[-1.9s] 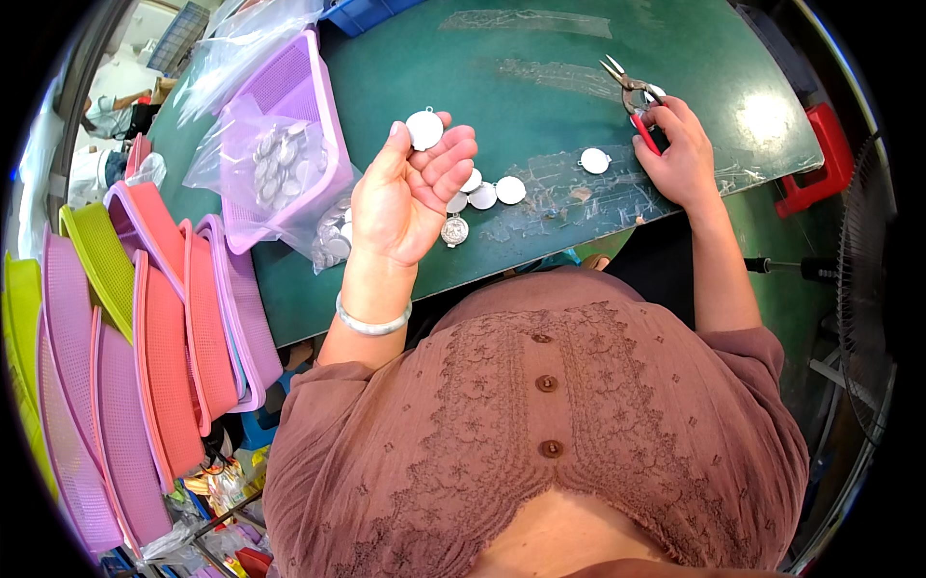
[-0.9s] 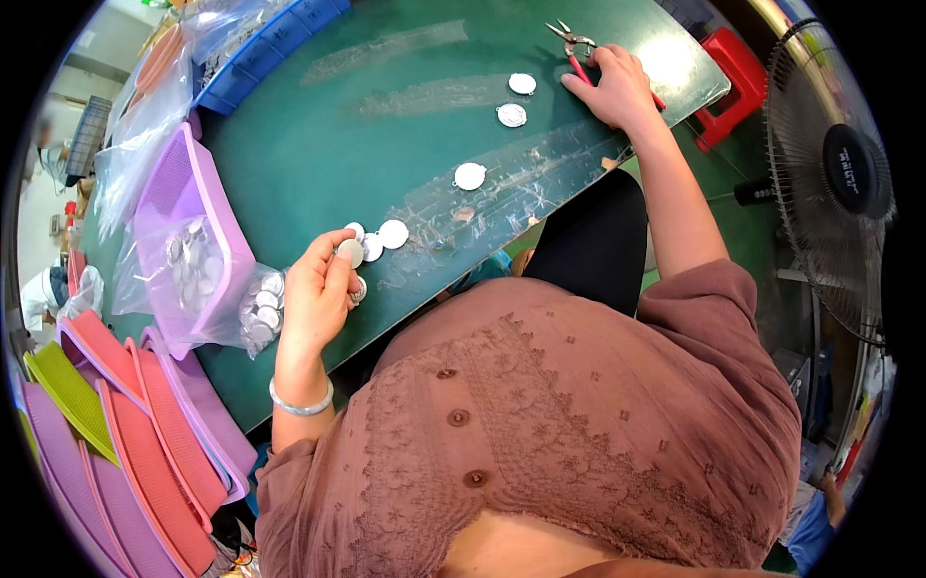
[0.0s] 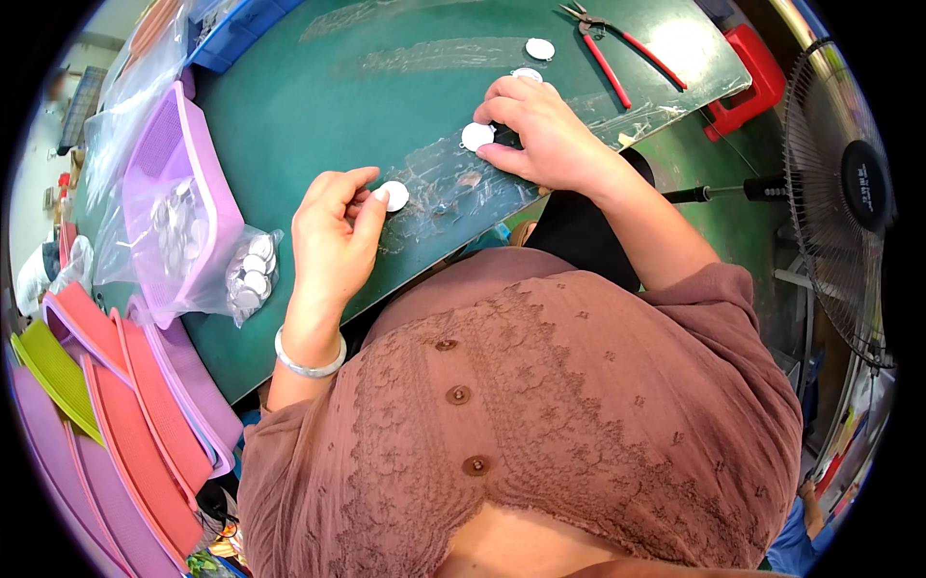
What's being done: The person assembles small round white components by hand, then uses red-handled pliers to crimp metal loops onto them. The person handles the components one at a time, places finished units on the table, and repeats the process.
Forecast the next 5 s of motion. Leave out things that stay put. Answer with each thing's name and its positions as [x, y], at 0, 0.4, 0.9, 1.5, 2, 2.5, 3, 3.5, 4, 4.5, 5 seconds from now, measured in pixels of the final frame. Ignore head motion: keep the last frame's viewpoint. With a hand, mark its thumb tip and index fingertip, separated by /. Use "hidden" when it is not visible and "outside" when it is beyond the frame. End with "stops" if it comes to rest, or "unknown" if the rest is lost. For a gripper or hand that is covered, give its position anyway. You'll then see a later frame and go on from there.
round white pendant: [477, 137] [445, 138] [441, 150] [447, 162] [441, 157] [437, 141] [436, 131] [402, 150] [94, 168] [117, 222] hidden
left hand: [380, 193]/[374, 175] [423, 149]/[437, 142] [422, 147]/[437, 149] [428, 148]/[443, 159] [422, 144]/[436, 148] [418, 140]/[426, 133] [411, 141]/[422, 122] [380, 147]/[412, 130] [104, 173]/[95, 151] [116, 219]/[124, 212] [98, 187]/[102, 177]
right hand: [488, 149]/[483, 123] [456, 155]/[462, 122] [460, 138]/[446, 131] [458, 144]/[446, 148] [461, 147]/[445, 140] [463, 135]/[442, 125] [461, 129]/[443, 115] [456, 148]/[443, 117] [488, 136]/[475, 116] [498, 130]/[489, 113] [539, 92]/[536, 53]

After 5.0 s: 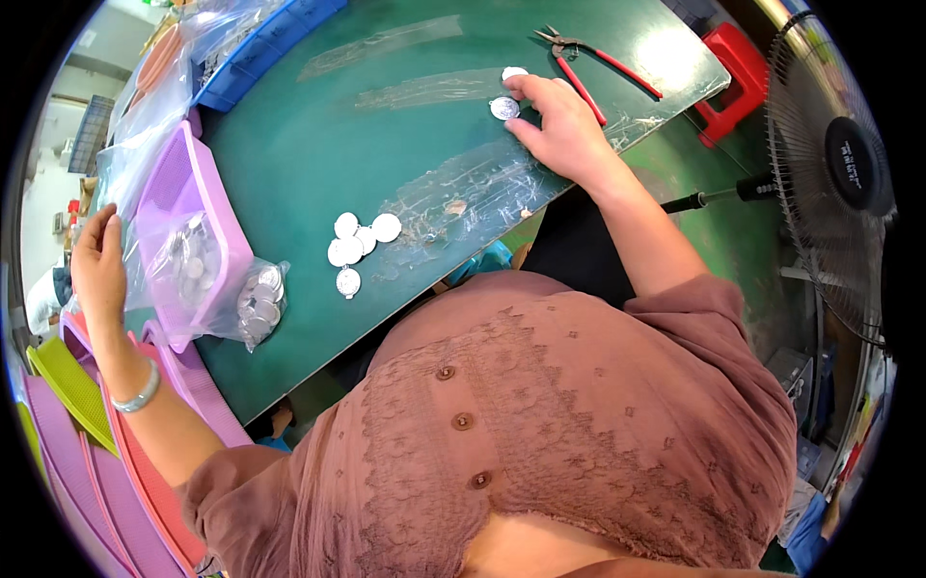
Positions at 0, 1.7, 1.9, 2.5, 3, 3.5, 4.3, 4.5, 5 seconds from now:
red-handled pliers: [569, 53] [580, 22] [492, 139] [459, 191] [457, 197] [459, 198] [457, 177] [506, 73] [508, 47]
round white pendant: [503, 108] [415, 193] [385, 197] [374, 201] [375, 202] [374, 203] [375, 197] [375, 194] [382, 199]
left hand: [116, 220]/[119, 210] [428, 189]/[439, 188] [394, 190]/[408, 188] [381, 193]/[399, 190] stops
right hand: [518, 118]/[512, 82] [589, 61]/[587, 35] [519, 177]/[507, 144] [492, 228]/[497, 204] [489, 233]/[498, 217] [482, 231]/[491, 217] [480, 207]/[481, 190] [517, 123]/[520, 109] [520, 86]/[527, 56]

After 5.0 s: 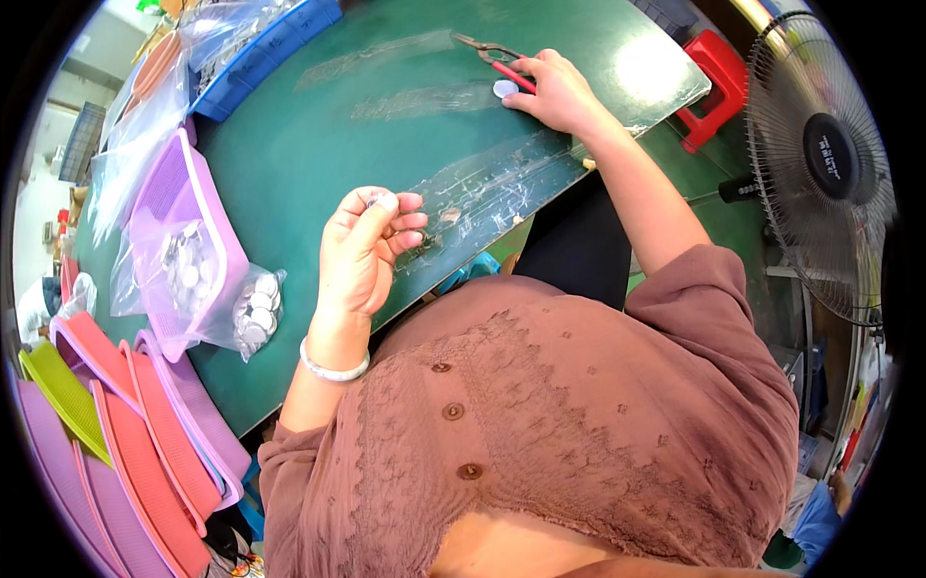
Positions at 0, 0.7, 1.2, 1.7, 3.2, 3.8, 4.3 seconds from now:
red-handled pliers: [499, 61] [402, 139] [403, 120] [451, 171] [441, 194] [454, 161] [430, 199]
round white pendant: [505, 90] [412, 179] [392, 187] [376, 192] [367, 201] [360, 196] [346, 196]
left hand: [384, 196]/[394, 196] [398, 163]/[402, 144] [387, 180]/[392, 168] [386, 187]/[384, 177] [382, 185]/[384, 187] [371, 181]/[375, 175] [355, 186]/[359, 175]
right hand: [510, 98]/[517, 70] [433, 180]/[420, 164] [417, 160]/[418, 176] [476, 202]/[497, 194] [467, 219]/[481, 210] [467, 192]/[493, 190] [462, 216]/[479, 240]

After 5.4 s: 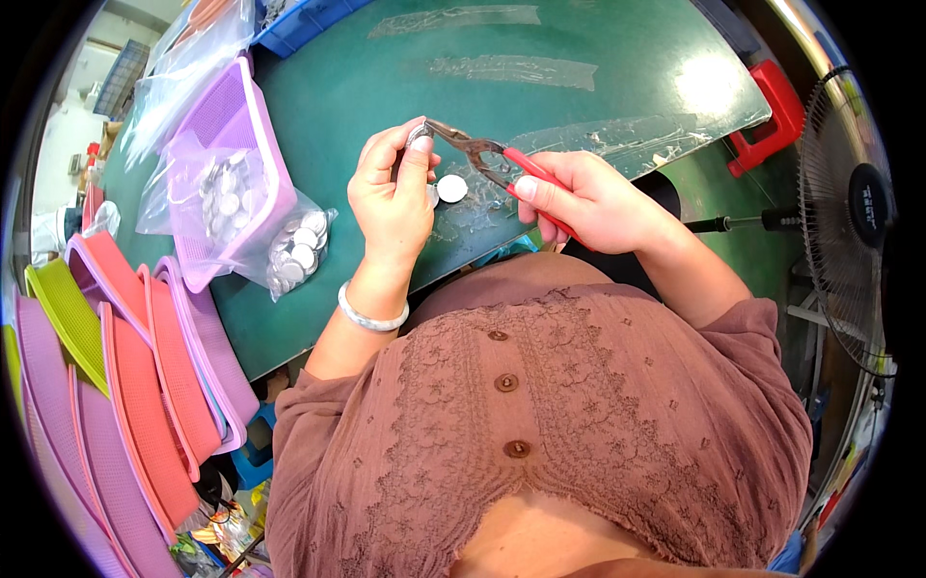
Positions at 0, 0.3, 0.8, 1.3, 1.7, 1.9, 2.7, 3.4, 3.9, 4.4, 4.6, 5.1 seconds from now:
red-handled pliers: [491, 159] [482, 164] [479, 173] [476, 175] [473, 180] [474, 176] [593, 69] [593, 69] [544, 110] [479, 169] [484, 171] [487, 174]
round white pendant: hidden hidden hidden hidden hidden hidden [400, 188] [404, 209] hidden hidden hidden hidden
round white pendant: [420, 136] [414, 138] [412, 144] [408, 142] [406, 146] [406, 144] [407, 145] [401, 164] [412, 169] stops
left hand: [425, 142]/[423, 124] [419, 147]/[418, 130] [414, 149]/[417, 133] [416, 144]/[424, 134] [415, 144]/[421, 139] [413, 141]/[421, 134] [337, 129]/[428, 120] [406, 158]/[426, 146] [420, 159]/[439, 162] [422, 164]/[441, 171] stops
right hand: [517, 186]/[531, 212] [513, 186]/[521, 218] [510, 194]/[521, 230] [500, 204]/[519, 234] [503, 209]/[516, 242] [509, 202]/[518, 233] [590, 90]/[603, 57] [593, 94]/[614, 53] [555, 116]/[550, 109] [498, 206]/[500, 184] [502, 206]/[506, 185] [507, 204]/[513, 183]

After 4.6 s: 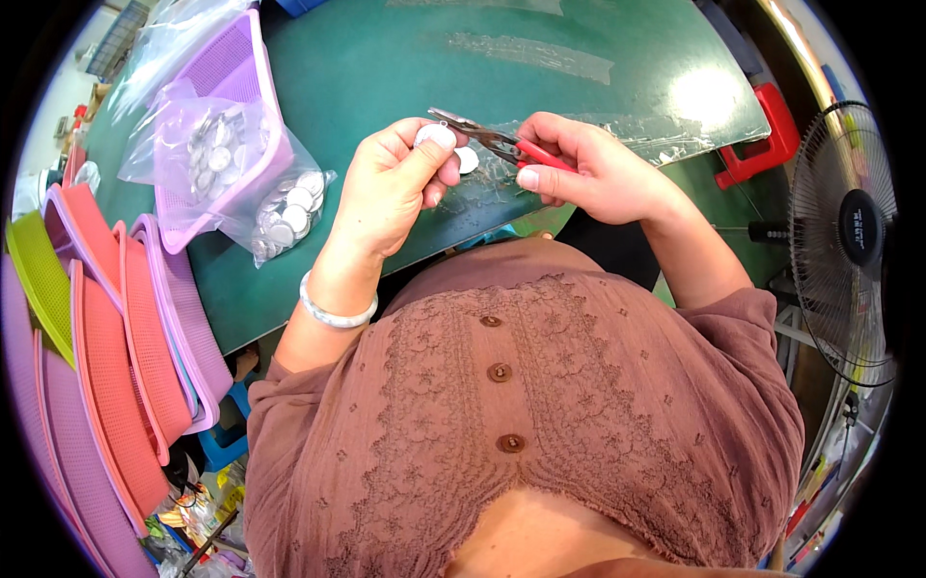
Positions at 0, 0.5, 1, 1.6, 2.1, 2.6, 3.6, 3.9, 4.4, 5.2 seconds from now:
red-handled pliers: [502, 144] [504, 148] [504, 149] [499, 148] [508, 136] [505, 146] [497, 143] [548, 84] [519, 98] [461, 71]
round white pendant: hidden hidden hidden hidden hidden hidden hidden [414, 169] [412, 150] [454, 117]
round white pendant: [434, 140] [434, 139] [434, 143] [432, 143] [425, 134] [428, 137] [426, 137] [417, 119] [416, 103] [416, 114]
left hand: [448, 129]/[464, 141] [447, 129]/[465, 143] [447, 133]/[464, 146] [446, 138]/[460, 146] [439, 124]/[456, 131] [441, 127]/[457, 137] [437, 130]/[452, 131] [414, 115]/[442, 105] [358, 89]/[435, 78] [418, 103]/[439, 99]
right hand: [521, 180]/[523, 161] [525, 179]/[530, 160] [525, 181]/[527, 154] [522, 171]/[523, 147] [525, 168]/[534, 149] [524, 177]/[531, 157] [518, 167]/[524, 149] [549, 117]/[563, 102] [511, 147]/[521, 126] [471, 115]/[481, 115]

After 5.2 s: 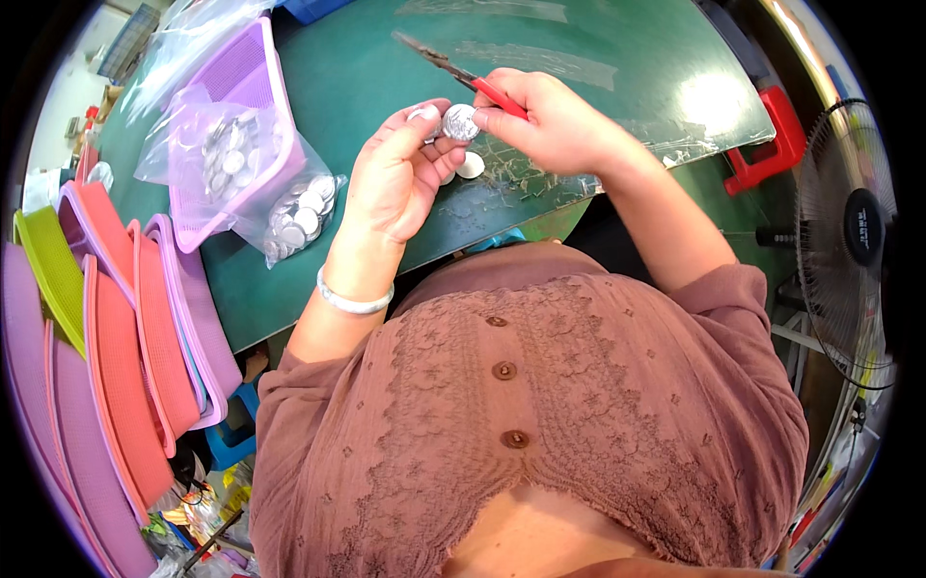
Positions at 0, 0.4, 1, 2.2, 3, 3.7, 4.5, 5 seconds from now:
red-handled pliers: [467, 78] [471, 66] [469, 71] [473, 93] [508, 160] [508, 162] [508, 167] [527, 108]
round white pendant: [460, 123] [451, 124] [460, 128] [449, 153] [437, 159] [440, 162] [444, 167] [424, 141]
round white pendant: [424, 120] [413, 129] [422, 132] [413, 158] [405, 165] [414, 164] [414, 168] [396, 153]
left hand: [425, 109]/[446, 105] [442, 125]/[438, 110] [445, 134]/[446, 113] [438, 154]/[439, 133] [439, 157]/[439, 144] [446, 156]/[449, 156] [446, 165]/[448, 156] [426, 140]/[433, 134]
right hand: [477, 121]/[487, 121] [479, 116]/[481, 120] [475, 126]/[479, 127] [485, 145]/[492, 143] [531, 190]/[536, 179] [528, 190]/[533, 188] [531, 192]/[551, 201] [540, 146]/[547, 142]

